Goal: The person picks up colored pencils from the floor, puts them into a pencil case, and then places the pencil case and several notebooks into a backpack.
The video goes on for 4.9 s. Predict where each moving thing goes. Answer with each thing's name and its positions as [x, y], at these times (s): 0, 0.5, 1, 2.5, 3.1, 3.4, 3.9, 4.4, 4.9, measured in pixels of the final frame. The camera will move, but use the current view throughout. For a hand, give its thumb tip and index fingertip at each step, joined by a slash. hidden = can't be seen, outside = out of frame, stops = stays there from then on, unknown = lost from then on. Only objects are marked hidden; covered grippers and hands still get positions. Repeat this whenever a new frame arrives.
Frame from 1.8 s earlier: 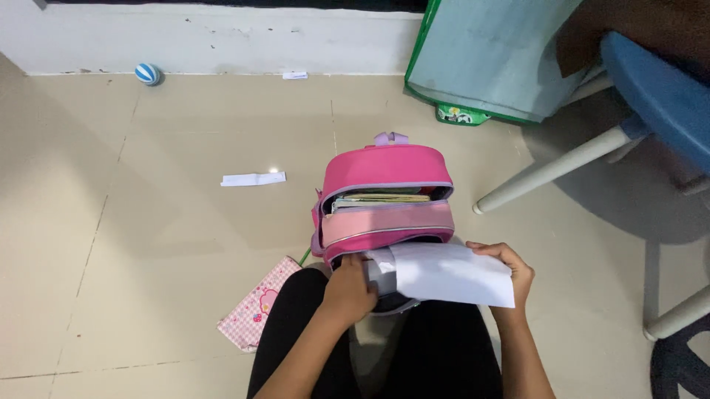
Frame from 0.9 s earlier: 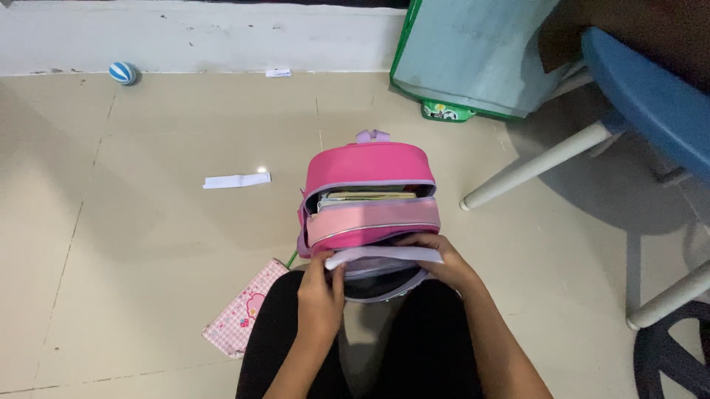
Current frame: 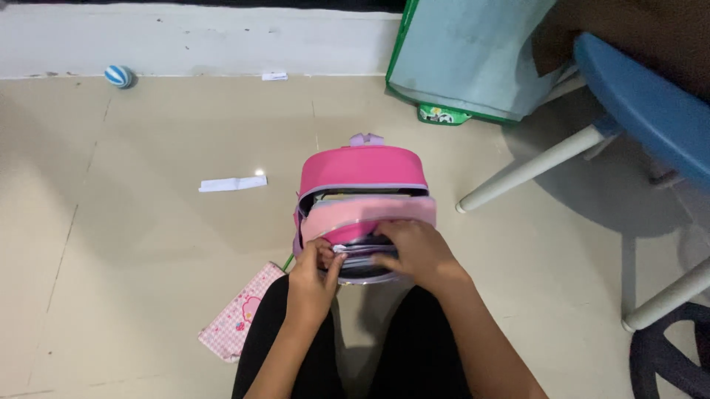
pink backpack: [365, 208] [317, 226] [317, 226] [317, 226] [317, 226] [317, 226] [317, 226] [368, 203] [366, 212]
pink checkered cartoon pencil case: [240, 313] [254, 289] [204, 297] [127, 293] stops
long white paper strip: [233, 183] [233, 183] [233, 183] [233, 183] [233, 183] [235, 197] [196, 212] [338, 245] [436, 257]
small folded white paper: [274, 75] [274, 75] [274, 75] [264, 86] [281, 111] [209, 191] [264, 212] [372, 253] [466, 279]
green colored pencil: [288, 262] [288, 262] [247, 262] hidden hidden hidden [217, 185] hidden hidden
left hand: [340, 256]/[326, 248] [237, 325]/[221, 292] [199, 335]/[172, 318] [157, 331]/[110, 344] [156, 317]/[109, 325] [162, 314]/[116, 322] [167, 279]/[126, 287] [305, 261]/[304, 254] [348, 270]/[360, 242]
right hand: [378, 261]/[380, 240] [336, 263]/[343, 257] [251, 250]/[249, 250] [274, 108]/[280, 88] [292, 126]/[301, 116] [236, 205]/[241, 191] [211, 203]/[227, 196] [354, 253]/[358, 252] [440, 254]/[441, 254]

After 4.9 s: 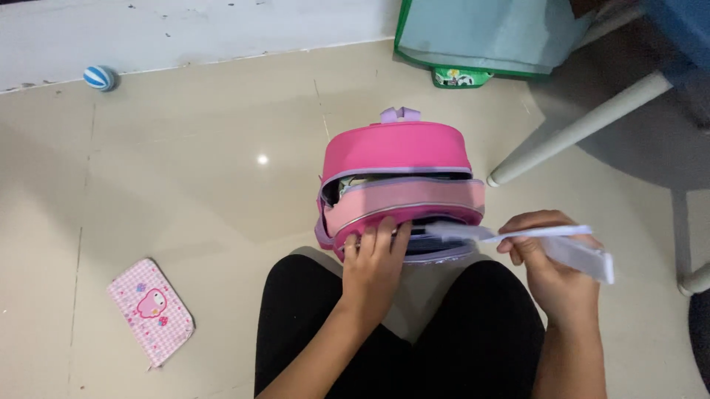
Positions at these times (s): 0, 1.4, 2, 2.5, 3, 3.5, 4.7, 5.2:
long white paper strip: [521, 233] [383, 254] hidden hidden hidden hidden hidden hidden
small folded white paper: [579, 258] [414, 265] hidden hidden hidden hidden hidden hidden
green colored pencil: hidden [439, 247] [488, 197] hidden hidden hidden [433, 192] hidden
light pink pouch: hidden hidden hidden hidden hidden [405, 201] [388, 209] [391, 206]
left hand: [395, 256]/[407, 222] [392, 282]/[401, 262] [389, 253]/[351, 202] [393, 271]/[408, 246] [387, 283]/[403, 267] [402, 228]/[390, 213] [421, 231]/[441, 218] [418, 235]/[439, 221]
right hand: [515, 229]/[515, 229] [419, 249]/[429, 225] [457, 190]/[459, 172] [406, 222]/[405, 209] [386, 216]/[384, 205] [438, 210]/[434, 202] [418, 197]/[415, 187] [429, 219]/[419, 213]

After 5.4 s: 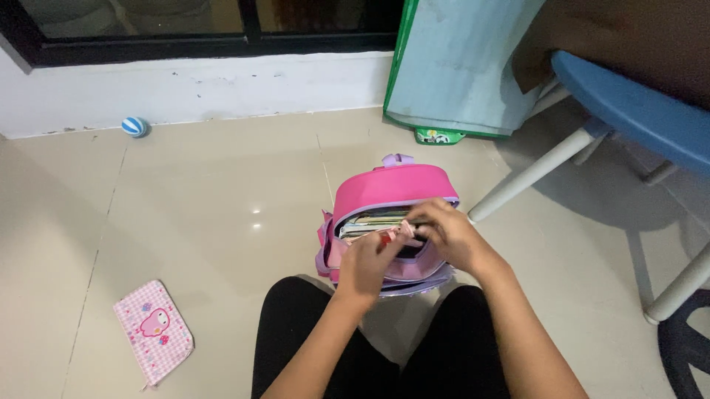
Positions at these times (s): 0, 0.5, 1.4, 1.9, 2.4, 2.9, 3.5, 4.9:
pink checkered cartoon pencil case: [154, 330] [154, 330] [209, 279] [476, 225] [424, 271] [403, 260] [403, 253] [376, 269]
light pink pouch: [394, 234] [372, 239] hidden hidden hidden hidden hidden hidden
left hand: [399, 246]/[397, 243] [363, 245]/[360, 244] [199, 307]/[194, 297] [340, 280]/[339, 262] [383, 300]/[386, 287] [385, 293]/[387, 273] [364, 277]/[359, 267] [351, 296]/[353, 286]
right hand: [420, 237]/[413, 225] [396, 247]/[393, 247] [244, 316]/[232, 290] [449, 243]/[447, 240] [426, 263]/[417, 258] [419, 260]/[418, 254] [461, 265]/[458, 258] [404, 265]/[399, 264]

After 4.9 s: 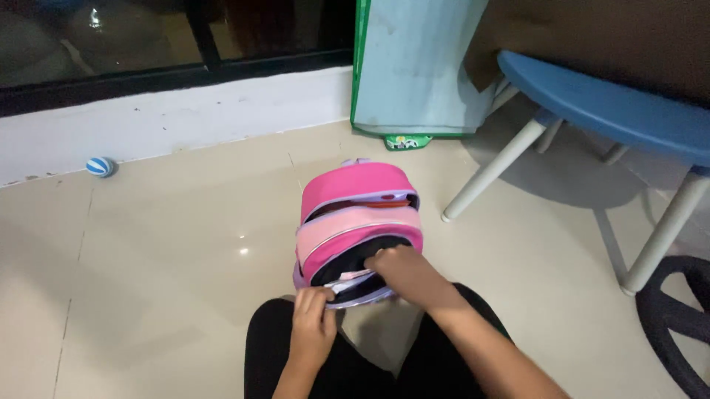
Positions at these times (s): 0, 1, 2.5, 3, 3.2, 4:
pink backpack: [358, 231] [357, 242] [351, 241] [360, 235] [359, 240] [355, 246]
left hand: [330, 306]/[331, 296] [407, 289]/[410, 262] [338, 298]/[330, 285] [317, 285]/[307, 276] [318, 287]/[313, 276] [306, 285]/[278, 273]
right hand: [379, 270]/[375, 270] [420, 285]/[415, 290] [407, 267]/[410, 290] [351, 262]/[361, 279] [350, 262]/[361, 281] [292, 275]/[305, 277]

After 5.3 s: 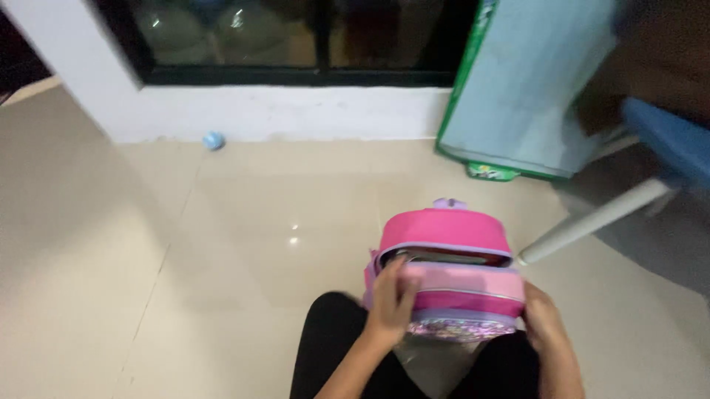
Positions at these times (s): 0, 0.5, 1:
pink backpack: [447, 274] [447, 262] [457, 252]
left hand: [416, 280]/[402, 258] [408, 280]/[397, 263] [402, 271]/[385, 250]
right hand: [515, 280]/[502, 277] [506, 268]/[503, 270] [532, 247]/[537, 252]

